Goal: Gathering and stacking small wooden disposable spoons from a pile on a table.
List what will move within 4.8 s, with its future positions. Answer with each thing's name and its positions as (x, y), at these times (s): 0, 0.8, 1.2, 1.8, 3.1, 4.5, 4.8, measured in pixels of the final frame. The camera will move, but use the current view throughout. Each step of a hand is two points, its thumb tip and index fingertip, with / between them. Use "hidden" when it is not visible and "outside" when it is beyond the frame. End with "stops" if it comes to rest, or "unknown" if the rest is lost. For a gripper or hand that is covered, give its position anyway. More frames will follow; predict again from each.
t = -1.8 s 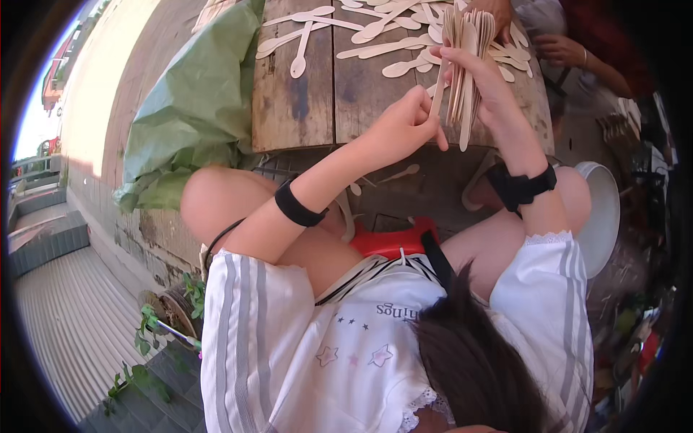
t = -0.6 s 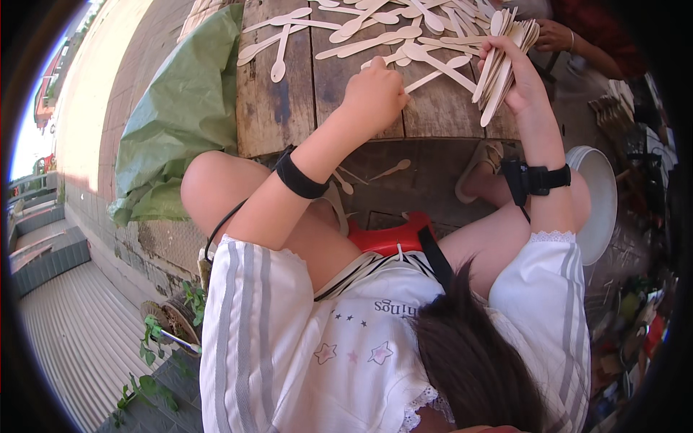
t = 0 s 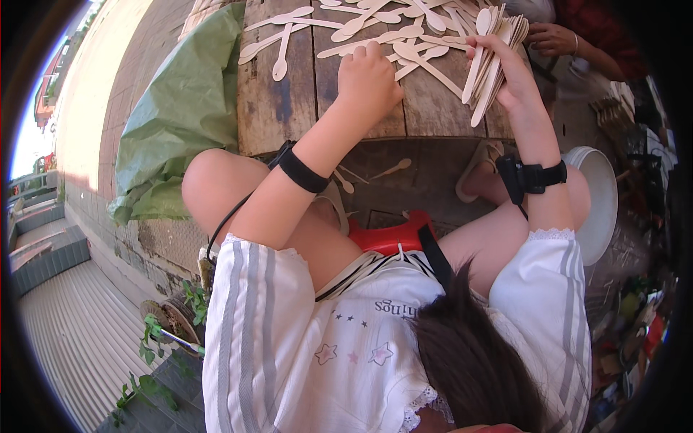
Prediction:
large bundle of wooden spoons: (491, 60) (461, 65) (532, 57) (520, 64) (478, 54) (445, 62) (417, 111)
wooden spoon: hidden hidden (475, 59) (452, 88) (430, 29) (401, 35) (381, 114)
left hand: (390, 79)/(378, 75) (417, 80)/(410, 76) (455, 105)/(465, 87) (423, 86)/(415, 79) (419, 52)/(414, 63) (389, 65)/(386, 72) (391, 114)/(400, 125)
right hand: (478, 39)/(468, 40) (446, 42)/(439, 47) (523, 32)/(521, 33) (515, 35)/(507, 32) (468, 28)/(461, 23) (432, 41)/(422, 43) (402, 68)/(381, 70)

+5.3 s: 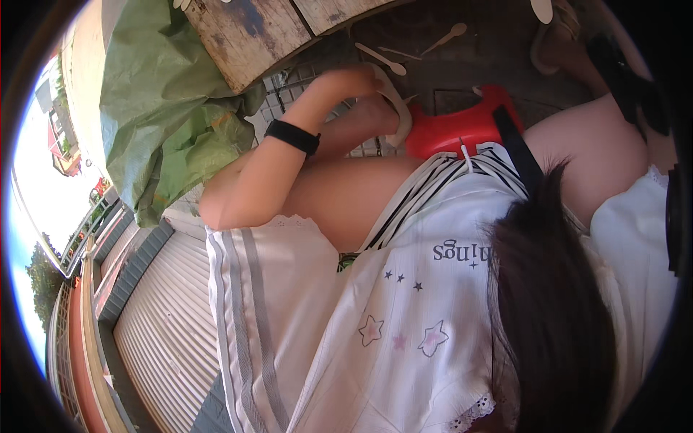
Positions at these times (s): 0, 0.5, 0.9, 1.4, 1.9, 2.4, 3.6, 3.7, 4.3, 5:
large bundle of wooden spoons: (541, 9) outside hidden hidden hidden hidden hidden hidden hidden hidden
wooden spoon: (381, 58) hidden hidden hidden (419, 85) (266, 118) hidden hidden hidden hidden
left hand: (385, 89)/(374, 91) (372, 41)/(365, 38) (373, 41)/(367, 38) (372, 41)/(366, 38) (390, 85)/(387, 80) (370, 239)/(376, 205) outside outside outside unknown

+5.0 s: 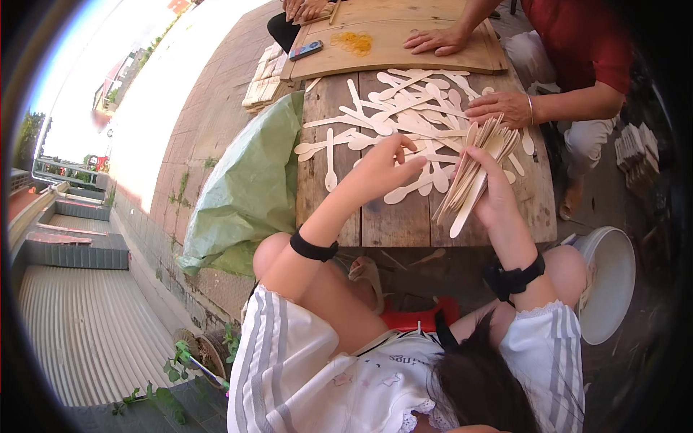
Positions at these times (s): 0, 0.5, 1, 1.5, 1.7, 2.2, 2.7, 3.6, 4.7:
large bundle of wooden spoons: (474, 173) (487, 150) (427, 187) (466, 163) (467, 142) (452, 175) (481, 165) (508, 168) (510, 168)
wooden spoon: (428, 137) (403, 147) (403, 168) hidden hidden hidden hidden hidden hidden
wooden spoon: hidden hidden hidden (391, 158) (405, 178) hidden hidden hidden hidden
small bunch of wooden spoons: hidden hidden hidden hidden hidden hidden hidden (398, 126) (415, 152)
left hand: (416, 170)/(408, 157) (382, 162)/(377, 159) (401, 177)/(399, 158) (381, 173)/(368, 171) (389, 177)/(384, 172) (411, 173)/(404, 144) (388, 141)/(382, 134) (401, 139)/(402, 145) (423, 165)/(436, 158)
right hand: (470, 148)/(463, 152) (463, 148)/(466, 129) (413, 199)/(407, 175) (447, 159)/(447, 153) (447, 158)/(446, 143) (437, 178)/(433, 169) (466, 158)/(464, 158) (493, 164)/(489, 158) (494, 161)/(489, 157)

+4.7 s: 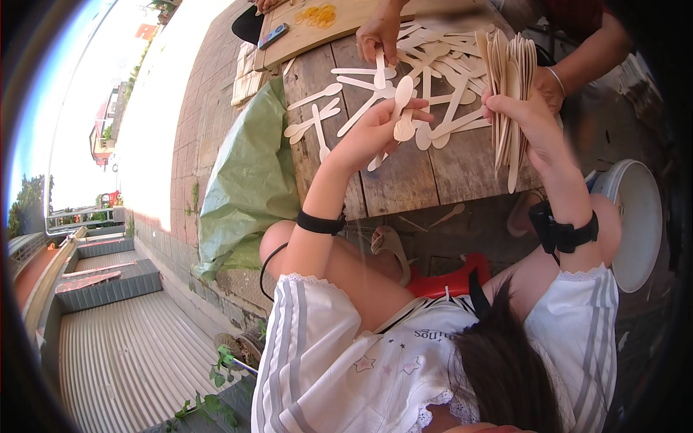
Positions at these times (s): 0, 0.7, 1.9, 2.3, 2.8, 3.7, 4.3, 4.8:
large bundle of wooden spoons: (509, 103) (508, 104) (514, 99) (518, 97) (565, 97) (564, 105) (555, 101) (548, 100)
small bunch of wooden spoons: (402, 106) (388, 116) (415, 125) (385, 128) (432, 116) (457, 130) (402, 111) (412, 130)
left hand: (412, 118)/(426, 108) (396, 129)/(379, 126) (420, 137)/(405, 134) (383, 148)/(372, 146) (426, 123)/(431, 118) (437, 123)/(448, 116) (392, 118)/(402, 111) (396, 123)/(407, 120)
right hand: (489, 98)/(483, 94) (488, 97)/(482, 95) (494, 92)/(488, 89) (496, 89)/(491, 87) (552, 77)/(539, 81) (552, 71)/(546, 61) (540, 65)/(528, 73) (534, 65)/(523, 71)

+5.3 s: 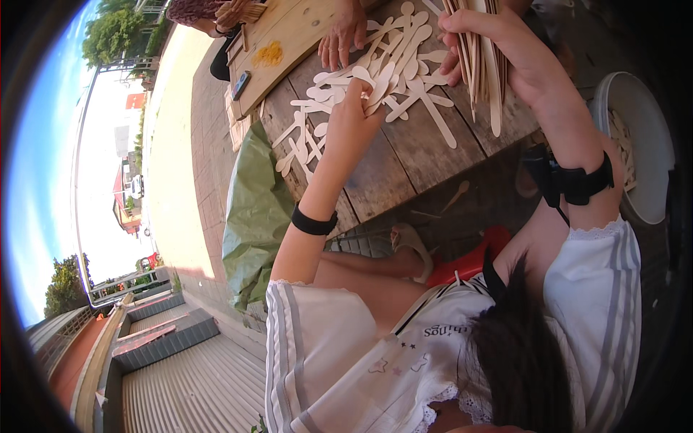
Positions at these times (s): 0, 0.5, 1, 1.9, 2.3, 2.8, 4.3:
large bundle of wooden spoons: (482, 52) (489, 54) (493, 56) (498, 62) (496, 65) (488, 67) (496, 28)
small bunch of wooden spoons: (370, 89) (425, 107) (360, 97) (362, 118) (329, 126) (308, 138) (428, 98)
left hand: (383, 102)/(374, 98) (435, 125)/(413, 122) (374, 87)/(388, 101) (374, 115)/(380, 104) (347, 148)/(339, 148) (318, 149)/(319, 145) (406, 98)/(414, 88)
right hand: (448, 20)/(435, 1) (454, 21)/(443, 8) (463, 20)/(452, 17) (468, 18)/(460, 15) (470, 17)/(458, 11) (460, 23)/(450, 11) outside

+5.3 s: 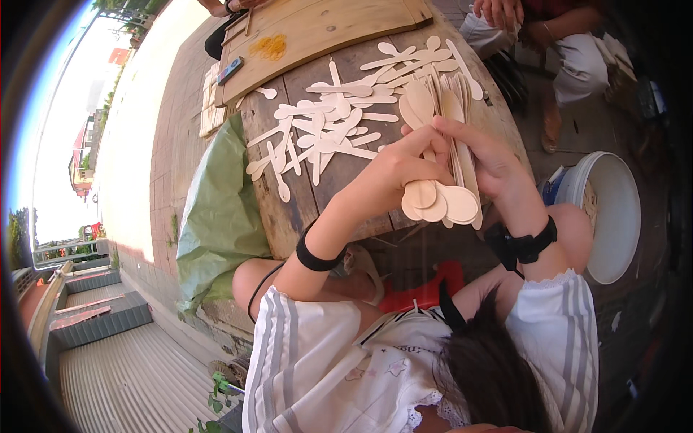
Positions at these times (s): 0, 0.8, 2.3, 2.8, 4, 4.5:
large bundle of wooden spoons: (449, 135) (448, 114) (406, 102) (305, 124) outside outside
small bunch of wooden spoons: (435, 195) (347, 133) (364, 120) hidden hidden hidden
left hand: (437, 198)/(448, 188) (353, 142)/(338, 139) (378, 129)/(362, 114) (282, 124)/(308, 100) (394, 261)/(389, 241) (394, 248)/(392, 247)
right hand: (439, 124)/(422, 124) (433, 99)/(428, 98) (387, 119)/(370, 99) (293, 142)/(295, 105) outside (327, 0)/outside

